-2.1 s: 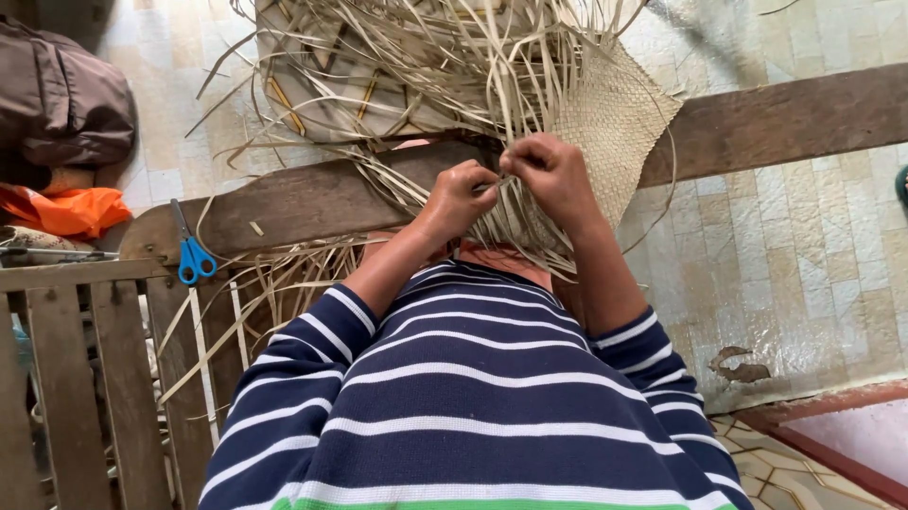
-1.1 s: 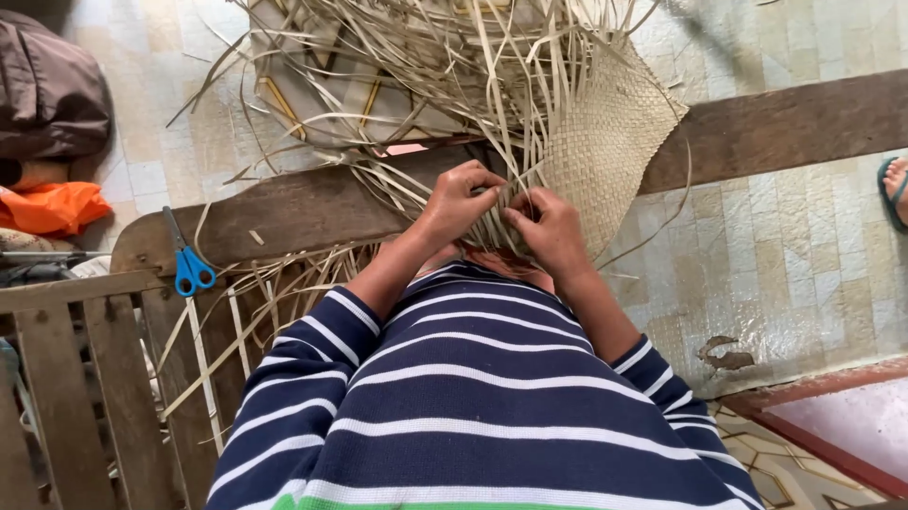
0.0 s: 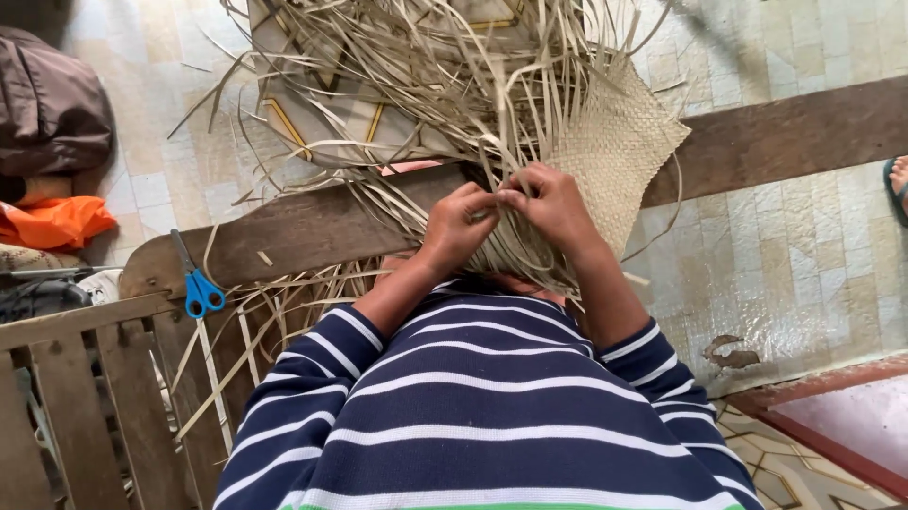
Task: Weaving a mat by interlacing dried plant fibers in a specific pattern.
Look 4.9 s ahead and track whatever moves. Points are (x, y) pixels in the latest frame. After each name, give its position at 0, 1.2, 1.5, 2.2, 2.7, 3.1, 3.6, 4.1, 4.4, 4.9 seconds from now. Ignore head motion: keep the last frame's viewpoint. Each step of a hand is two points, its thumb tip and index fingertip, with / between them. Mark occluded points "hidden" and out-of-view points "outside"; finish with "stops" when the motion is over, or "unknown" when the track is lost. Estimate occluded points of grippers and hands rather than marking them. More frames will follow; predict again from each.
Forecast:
partly woven straw mat with loose fiber strands: (590, 146) (582, 156) (584, 153) (586, 153) (588, 151) (591, 116) (590, 133) (586, 155) stops
left hand: (499, 215)/(499, 208) (465, 218)/(467, 218) (502, 217)/(485, 217) (512, 216)/(504, 215) (510, 222)/(511, 215) (506, 219)/(504, 215) (516, 223)/(496, 229) (509, 209)/(507, 206) stops
right hand: (498, 199)/(508, 192) (504, 239)/(514, 238) (505, 239)/(518, 231) (521, 220)/(531, 231) (519, 202)/(519, 200) (533, 161)/(534, 152) (493, 155)/(508, 169) (522, 239)/(523, 232) (581, 204)/(585, 198) (515, 231)/(524, 225)

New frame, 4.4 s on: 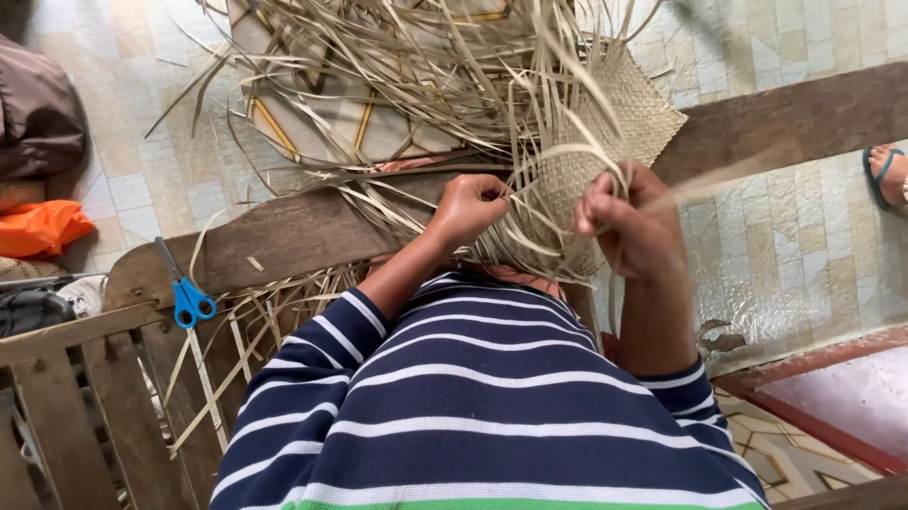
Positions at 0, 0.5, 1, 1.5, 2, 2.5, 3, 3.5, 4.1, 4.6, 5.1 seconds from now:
partly woven straw mat with loose fiber strands: (587, 142) (585, 146) (595, 138) (601, 133) (605, 118) (596, 141) (593, 143) (600, 113) (606, 114) (599, 144) (594, 148)
left hand: (511, 202)/(511, 199) (509, 201)/(512, 199) (515, 212)/(516, 211) (517, 205)/(492, 219) (525, 207)/(525, 196) (521, 207)/(526, 203) (521, 207)/(524, 203) (525, 210)/(524, 209) stops
right hand: (587, 202)/(590, 196) (516, 226)/(525, 221) (531, 182)/(532, 185) (518, 180)/(524, 178) (538, 166)/(550, 168) (562, 234)/(577, 222) (525, 225)/(530, 229) (560, 161)/(565, 150) (522, 158)/(530, 158) (562, 240)/(571, 233) (542, 234)/(545, 230)

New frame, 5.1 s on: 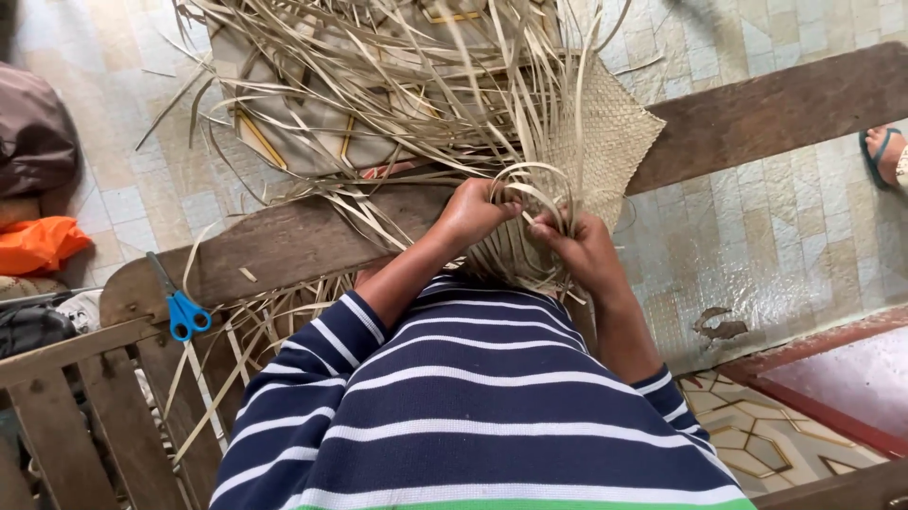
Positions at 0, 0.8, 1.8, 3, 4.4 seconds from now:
left hand: (519, 213)/(518, 210) (507, 199)/(508, 195) (511, 192)/(504, 196) (442, 102)/(452, 102) (493, 210)/(478, 196)
right hand: (529, 234)/(533, 231) (515, 192)/(520, 185) (588, 181)/(613, 156) (551, 225)/(534, 238) (587, 213)/(581, 203)

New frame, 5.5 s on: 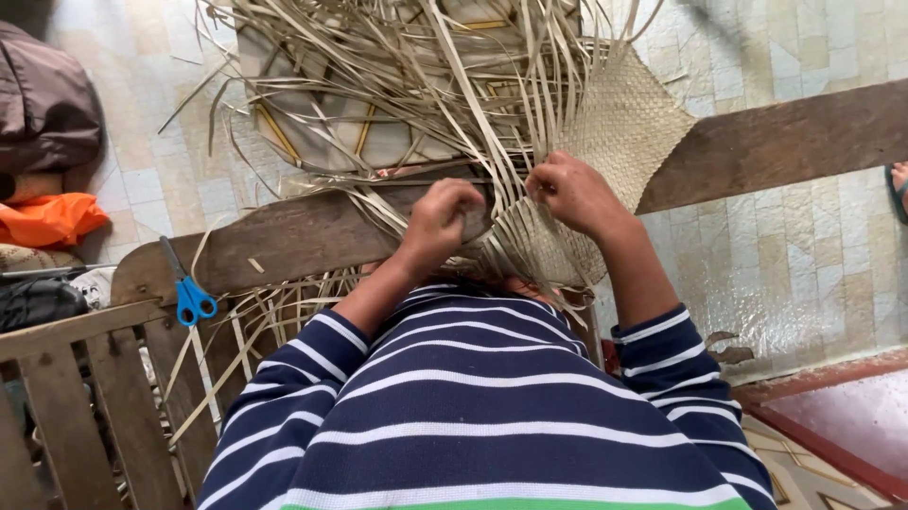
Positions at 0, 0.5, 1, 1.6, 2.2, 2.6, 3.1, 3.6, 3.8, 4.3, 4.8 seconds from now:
left hand: (462, 210)/(481, 201) (462, 237)/(462, 233) (467, 236)/(462, 238) (377, 248)/(383, 238) (514, 215)/(536, 188) (463, 32)/outside (538, 168)/(536, 161) (520, 165)/(520, 166) (526, 175)/(519, 171) (335, 38)/(337, 47) (383, 100)/(378, 91)
right hand: (539, 188)/(536, 191) (549, 186)/(549, 186) (531, 196)/(532, 204) (533, 170)/(529, 174) (530, 170)/(536, 170) (532, 185)/(529, 180) (535, 176)/(538, 180) (529, 184)/(529, 177) (526, 188)/(529, 182) (524, 192)/(528, 189) (520, 195)/(518, 187)

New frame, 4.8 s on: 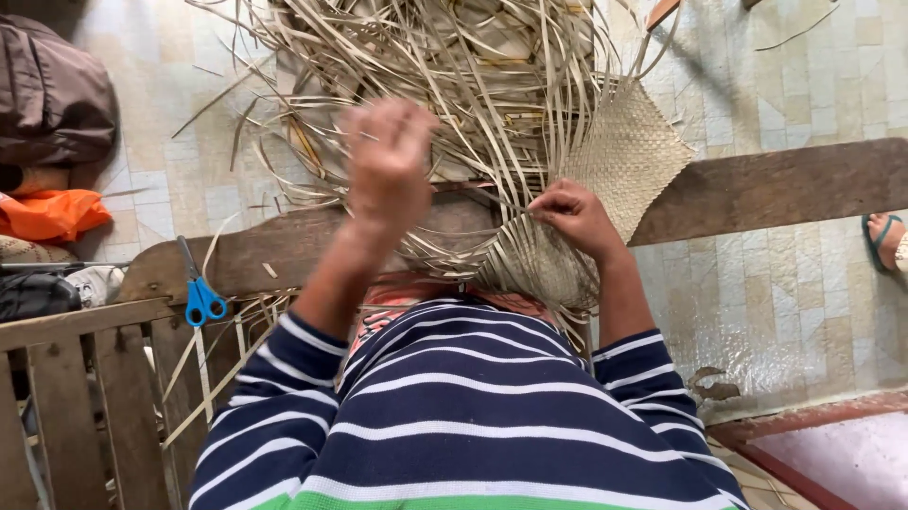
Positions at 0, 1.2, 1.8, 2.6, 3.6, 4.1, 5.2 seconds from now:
partly woven straw mat with loose fiber strands: (599, 164) (591, 169) (595, 160) (598, 162) (591, 167) (584, 162) (585, 180)
left hand: (418, 117)/(416, 108) (498, 234)/(488, 227) (494, 237)/(485, 228) (481, 246)/(468, 238) (498, 239)/(496, 233) (497, 245)/(494, 247) (504, 256)/(496, 262)
right hand: (533, 217)/(532, 210) (537, 218)/(544, 232) (525, 207)/(512, 179) (533, 224)/(503, 179) (503, 212)/(511, 218) (566, 191)/(572, 195) (526, 262)/(533, 259)

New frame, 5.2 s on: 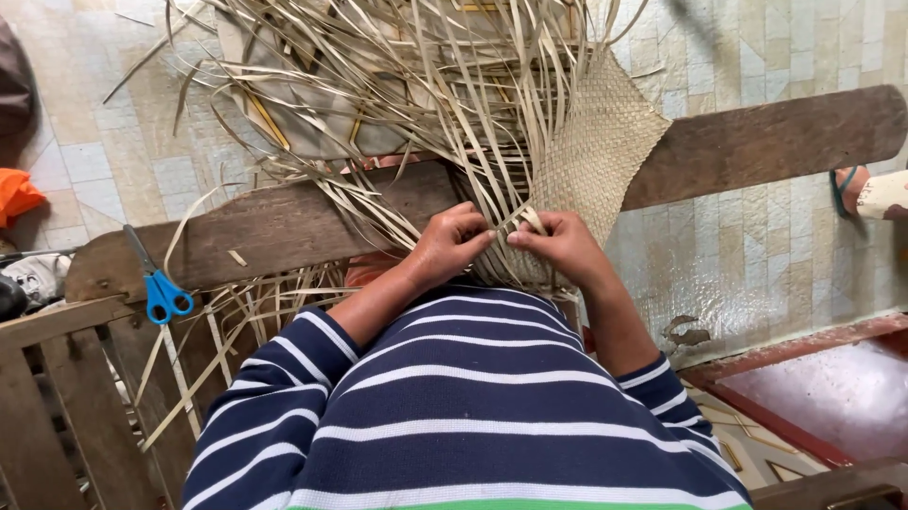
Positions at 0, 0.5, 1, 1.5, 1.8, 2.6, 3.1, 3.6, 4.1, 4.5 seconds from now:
partly woven straw mat with loose fiber strands: (576, 153) (575, 150) (579, 150) (581, 151) (580, 152) (578, 142) (579, 136) stops
left hand: (490, 238)/(481, 243) (495, 247)/(486, 254) (503, 256)/(495, 262) (502, 256)/(492, 262) (504, 255)/(495, 260) (483, 233)/(476, 239) (476, 231)/(473, 232) (463, 237)/(460, 235) (478, 219)/(469, 216) (472, 230)/(466, 226)
right hand: (513, 243)/(520, 239) (509, 256)/(519, 252) (531, 230)/(534, 243) (530, 230)/(538, 246) (529, 238)/(534, 249) (558, 198)/(545, 206) (504, 203)/(505, 213) (508, 200)/(508, 209) (507, 199)/(506, 208) (510, 219)/(508, 222)

